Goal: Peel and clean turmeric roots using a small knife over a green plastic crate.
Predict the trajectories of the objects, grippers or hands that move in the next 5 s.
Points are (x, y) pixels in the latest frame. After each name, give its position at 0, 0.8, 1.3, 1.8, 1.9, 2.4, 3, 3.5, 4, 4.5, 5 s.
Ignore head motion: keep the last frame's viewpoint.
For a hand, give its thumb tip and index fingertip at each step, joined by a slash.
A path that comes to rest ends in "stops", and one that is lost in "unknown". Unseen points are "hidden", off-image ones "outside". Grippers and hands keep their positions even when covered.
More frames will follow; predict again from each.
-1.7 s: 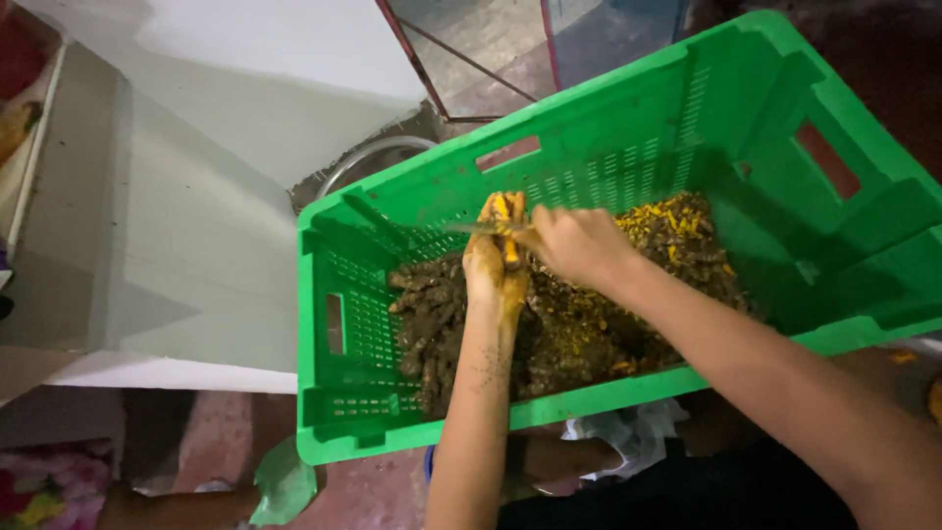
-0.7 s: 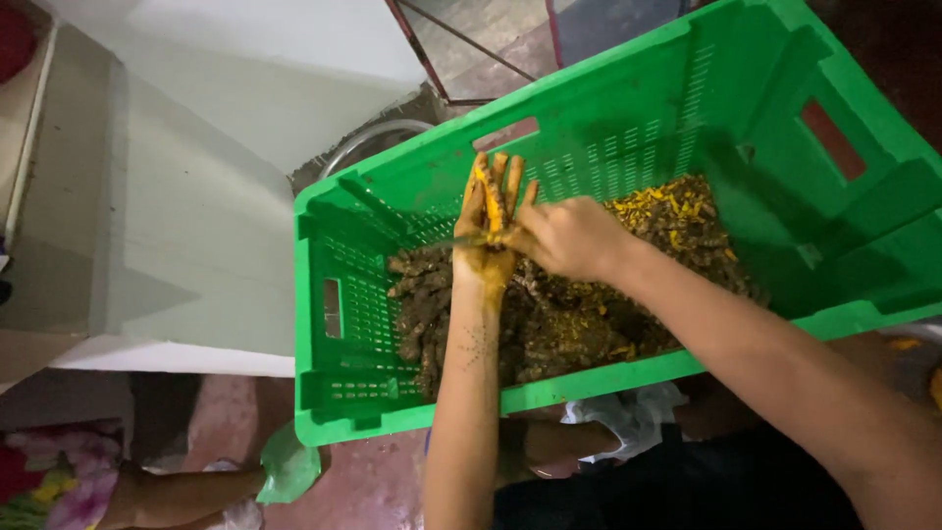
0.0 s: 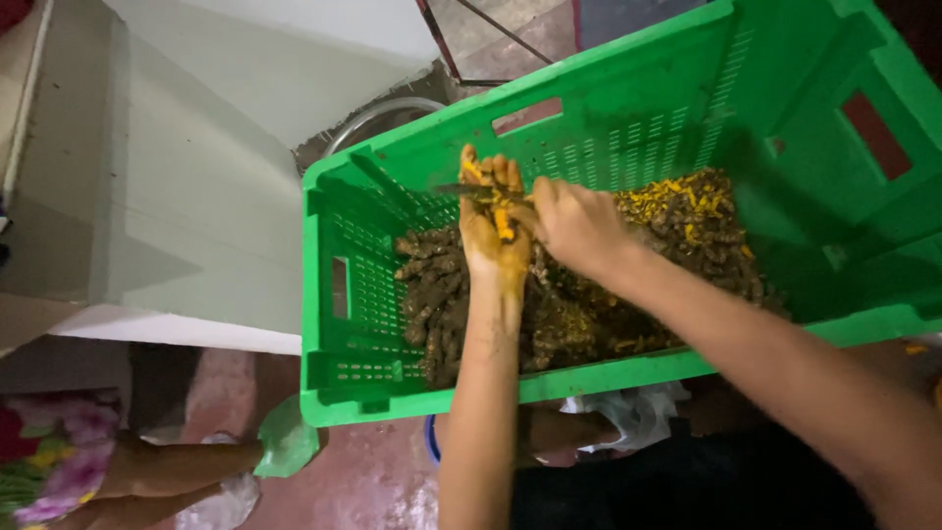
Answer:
small knife: (486, 193) (484, 211) (490, 228) (502, 194) (500, 178) (495, 203) (504, 203) (514, 153) (532, 147) (505, 184) (509, 177)
partly peeled turmeric root: (490, 199) (492, 187) (488, 185) (489, 199) (493, 201) (503, 192) (510, 202) (538, 200) (546, 207) (522, 196) (526, 209)
left hand: (462, 167)/(469, 146) (467, 162)/(476, 141) (463, 165)/(470, 141) (463, 169)/(471, 144) (470, 173)/(474, 147) (483, 165)/(495, 142) (494, 172)/(497, 145) (524, 178)/(525, 154) (525, 180)/(526, 159) (508, 181)/(515, 165) (511, 181)/(519, 179)
right hand: (518, 218)/(535, 195) (515, 224)/(539, 198) (522, 234)/(542, 214) (515, 211)/(548, 189) (525, 195)/(554, 178) (520, 214)/(550, 184) (535, 214)/(556, 195) (545, 183)/(568, 173) (556, 169)/(583, 167) (532, 189)/(560, 177) (536, 188)/(557, 171)

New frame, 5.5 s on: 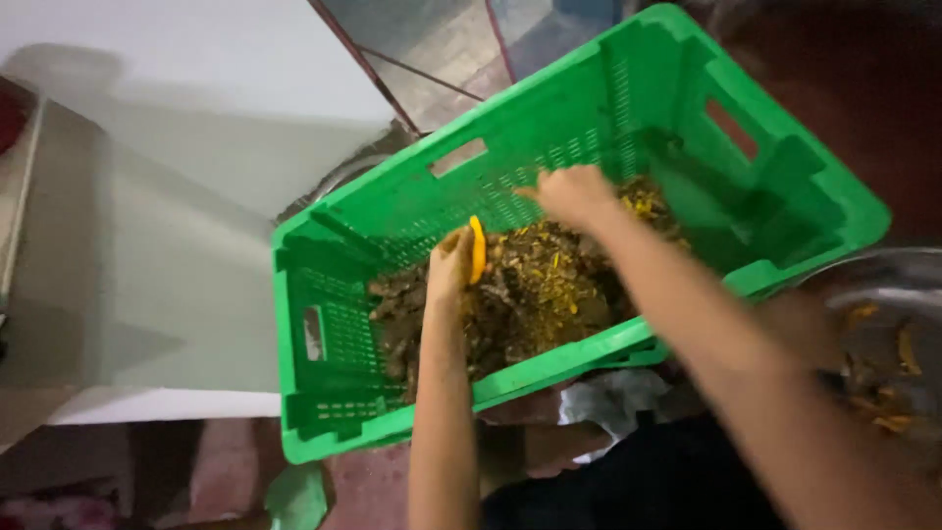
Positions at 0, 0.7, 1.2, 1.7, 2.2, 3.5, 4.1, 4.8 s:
small knife: (515, 190) (423, 268) (427, 259) (420, 258) (419, 271) (421, 264) (430, 251) (436, 247)
partly peeled turmeric root: (478, 250) (434, 232) (422, 239) (419, 241) (421, 242) (424, 229) (433, 233) (454, 240)
left hand: (470, 228)/(477, 229) (412, 218)/(413, 205) (396, 229)/(399, 219) (392, 230)/(394, 221) (388, 227)/(392, 217) (395, 210)/(406, 201) (405, 211)/(416, 203) (435, 208)/(450, 203)
right hand: (519, 186)/(548, 192) (451, 272)/(467, 258) (452, 263)/(472, 244) (455, 267)/(471, 251) (450, 277)/(466, 252) (446, 268)/(464, 242) (458, 259)/(476, 238) (463, 246)/(475, 218)

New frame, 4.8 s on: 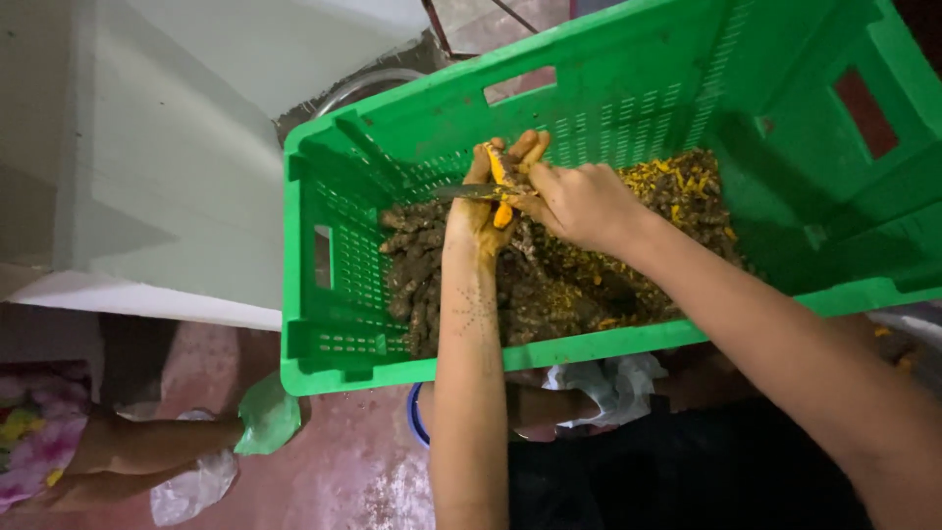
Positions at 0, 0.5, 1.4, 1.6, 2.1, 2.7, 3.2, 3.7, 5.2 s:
small knife: (486, 191) (547, 156) (505, 160) (503, 155) (517, 138) (527, 153) (513, 153) (515, 149) (501, 187)
partly peeled turmeric root: (500, 185) (512, 171) (514, 175) (518, 172) (522, 176) (513, 174) (524, 155) (526, 149) (492, 161)
left hand: (486, 144)/(504, 142) (476, 148)/(499, 142) (500, 150)/(496, 131) (496, 145)/(511, 126) (504, 140)/(518, 133) (499, 141)/(510, 159) (516, 162)/(524, 155) (530, 155)/(536, 146) (479, 139)/(499, 143)
right hand: (519, 195)/(534, 165) (541, 165)/(541, 184) (525, 186)/(539, 167) (536, 184)/(547, 172) (544, 163)/(565, 149) (541, 164)/(566, 154) (548, 165)/(565, 160) (549, 162)/(562, 154) (528, 196)/(550, 191)

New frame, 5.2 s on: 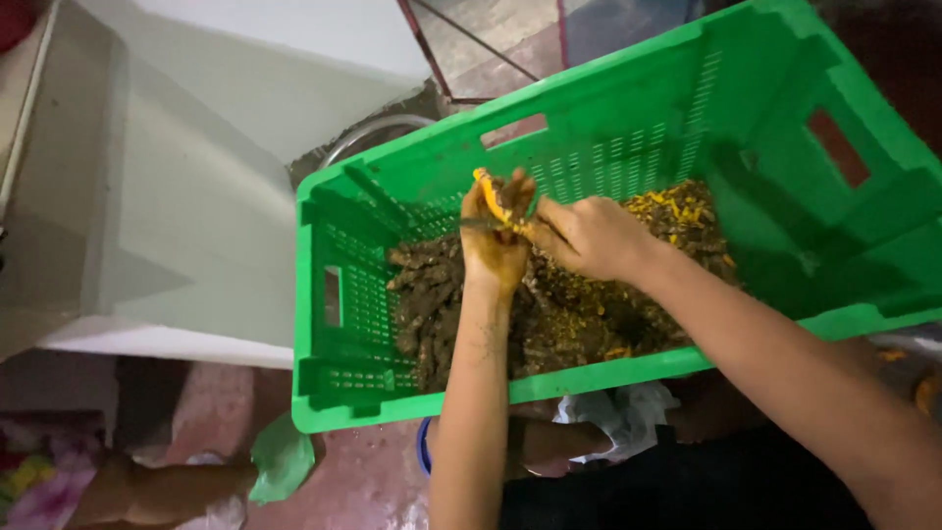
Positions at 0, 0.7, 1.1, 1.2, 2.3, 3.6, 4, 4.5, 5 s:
small knife: (503, 225) (477, 261) (481, 262) (479, 262) (482, 259) (490, 222) (487, 208) (475, 244) (488, 187)
partly peeled turmeric root: (495, 200) (490, 227) (484, 226) (482, 226) (493, 223) (492, 224) (500, 231) (492, 217) (501, 222)
left hand: (482, 180)/(500, 184) (472, 189)/(473, 187) (468, 190)/(468, 179) (467, 188)/(464, 177) (482, 189)/(485, 177) (474, 194)/(481, 178) (476, 186)/(500, 166) (480, 185)/(483, 149) (483, 184)/(495, 154)
right hand: (529, 233)/(550, 228) (511, 264)/(521, 229) (516, 255)/(532, 230) (514, 261)/(525, 231) (515, 260)/(531, 239) (519, 234)/(536, 222) (515, 228)/(531, 207) (510, 251)/(529, 217) (515, 217)/(530, 195)

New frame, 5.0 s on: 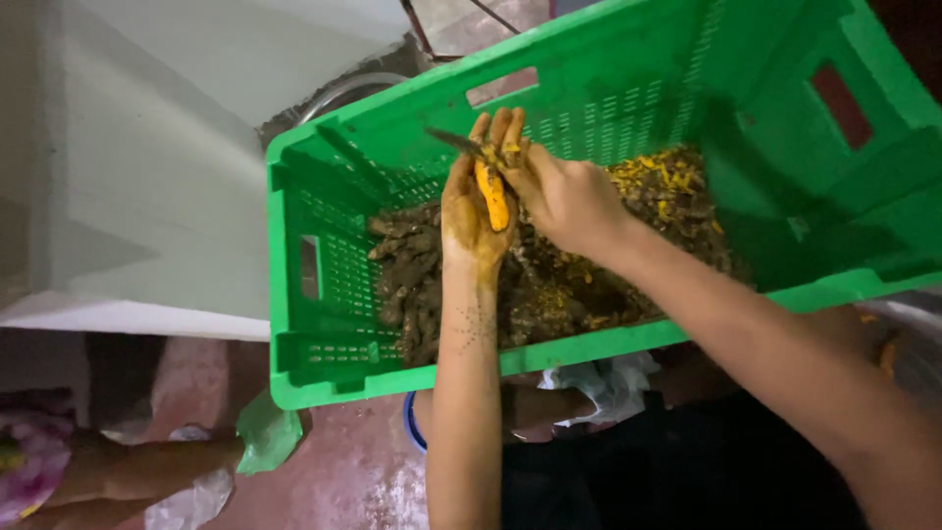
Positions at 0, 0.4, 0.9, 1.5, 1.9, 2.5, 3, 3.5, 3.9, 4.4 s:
small knife: (478, 150) (467, 210) (480, 178) (473, 197) (501, 144) (480, 187) (464, 220) (467, 166) (485, 182) (480, 206)
left hand: (472, 147)/(485, 113) (451, 147)/(469, 121) (469, 152)/(480, 127) (468, 141)/(497, 126) (482, 148)/(489, 126) (464, 141)/(498, 119) (472, 144)/(489, 157) (472, 145)/(493, 151) (473, 141)/(501, 129) (471, 140)/(497, 142)
right hand: (507, 184)/(523, 159) (507, 218)/(531, 187) (504, 203)/(519, 171) (510, 205)/(529, 183) (499, 192)/(507, 185) (507, 199)/(508, 176) (503, 229)/(531, 191) (497, 195)/(512, 173) (522, 198)/(517, 168) (513, 213)/(535, 173)

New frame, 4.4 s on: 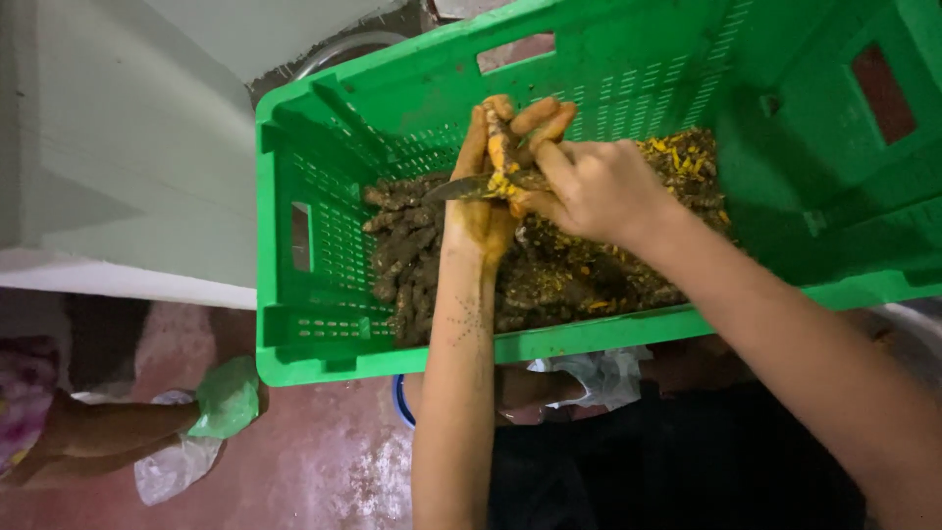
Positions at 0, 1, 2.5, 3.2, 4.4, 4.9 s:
small knife: (486, 185) (474, 174) (518, 145) (530, 132) (565, 129) (617, 59)
partly peeled turmeric root: (502, 156) (504, 177) (529, 131) (537, 141) (576, 134) (568, 151)
left hand: (481, 112)/(510, 116) (473, 120)/(510, 116) (540, 155)/(544, 119) (543, 161)/(536, 142) (579, 152)/(581, 143) (579, 170)/(573, 147)
right hand: (521, 196)/(546, 153) (515, 185)/(532, 157) (548, 155)/(571, 133) (555, 139)/(576, 144) (595, 146)/(610, 134) (627, 96)/(646, 105)

